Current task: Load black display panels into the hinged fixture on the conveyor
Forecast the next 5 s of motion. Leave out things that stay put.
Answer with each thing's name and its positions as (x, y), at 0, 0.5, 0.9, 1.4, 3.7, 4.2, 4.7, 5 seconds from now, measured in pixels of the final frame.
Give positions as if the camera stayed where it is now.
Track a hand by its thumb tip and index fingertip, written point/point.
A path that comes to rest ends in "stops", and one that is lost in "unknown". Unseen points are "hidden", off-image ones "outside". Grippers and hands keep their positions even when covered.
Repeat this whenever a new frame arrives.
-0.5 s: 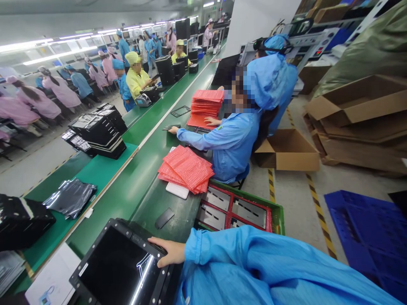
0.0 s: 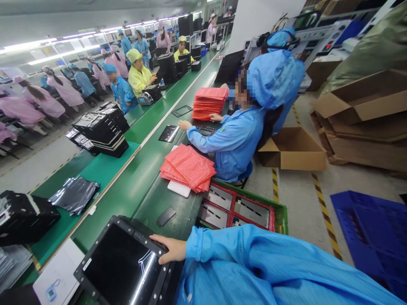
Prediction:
glossy black display panel: (121, 264) (122, 272) (129, 266) (129, 266) (125, 245) (125, 265) (132, 267) (131, 268)
black studded fixture with windows: (122, 267) (125, 277) (131, 268) (134, 270) (126, 244) (126, 266) (134, 268) (131, 272)
right hand: (155, 271)/(149, 235) (156, 268)/(149, 237) (158, 264)/(151, 238) (159, 264)/(154, 239) (114, 225)/(114, 222) (111, 224)/(110, 216) (106, 251)/(105, 256) (111, 245)/(104, 250)

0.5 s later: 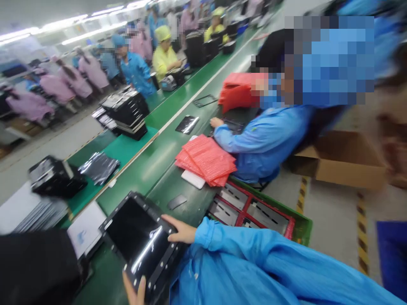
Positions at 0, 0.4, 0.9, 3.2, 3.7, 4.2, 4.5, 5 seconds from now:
glossy black display panel: (137, 237) (142, 234) (143, 234) (140, 217) (139, 232) (145, 235) (144, 236) (139, 231)
black studded fixture with windows: (139, 241) (144, 236) (146, 238) (141, 216) (140, 233) (146, 237) (144, 239) (139, 235)
right hand: (166, 242)/(161, 215) (168, 239)/(163, 216) (169, 239)/(166, 217) (132, 198)/(132, 195) (130, 197)/(129, 190) (125, 217)/(124, 221) (129, 214)/(123, 216) (164, 265)/(154, 250)

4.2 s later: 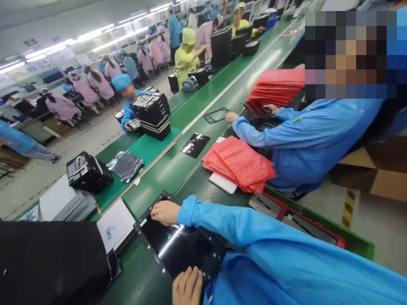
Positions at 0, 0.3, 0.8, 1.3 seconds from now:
glossy black display panel: (178, 242) (176, 243) (171, 236) (164, 247)
black studded fixture with windows: (179, 244) (176, 246) (171, 241) (165, 251)
black backing plate: hidden hidden (156, 285) (132, 291)
left hand: (194, 284)/(203, 272) (182, 281)/(171, 262) (159, 288)/(149, 268) outside/(142, 294)
right hand: (155, 220)/(153, 224) (159, 217)/(152, 219) (203, 280)/(189, 261) outside/(165, 283)

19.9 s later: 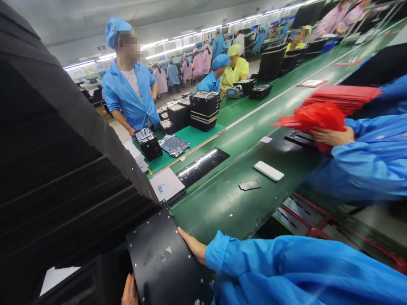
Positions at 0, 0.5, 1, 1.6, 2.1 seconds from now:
black studded cover plate: (164, 264) (176, 258) (231, 210) stops
small flat metal scraper: (249, 185) (249, 185) (249, 185) (244, 190) (240, 194)

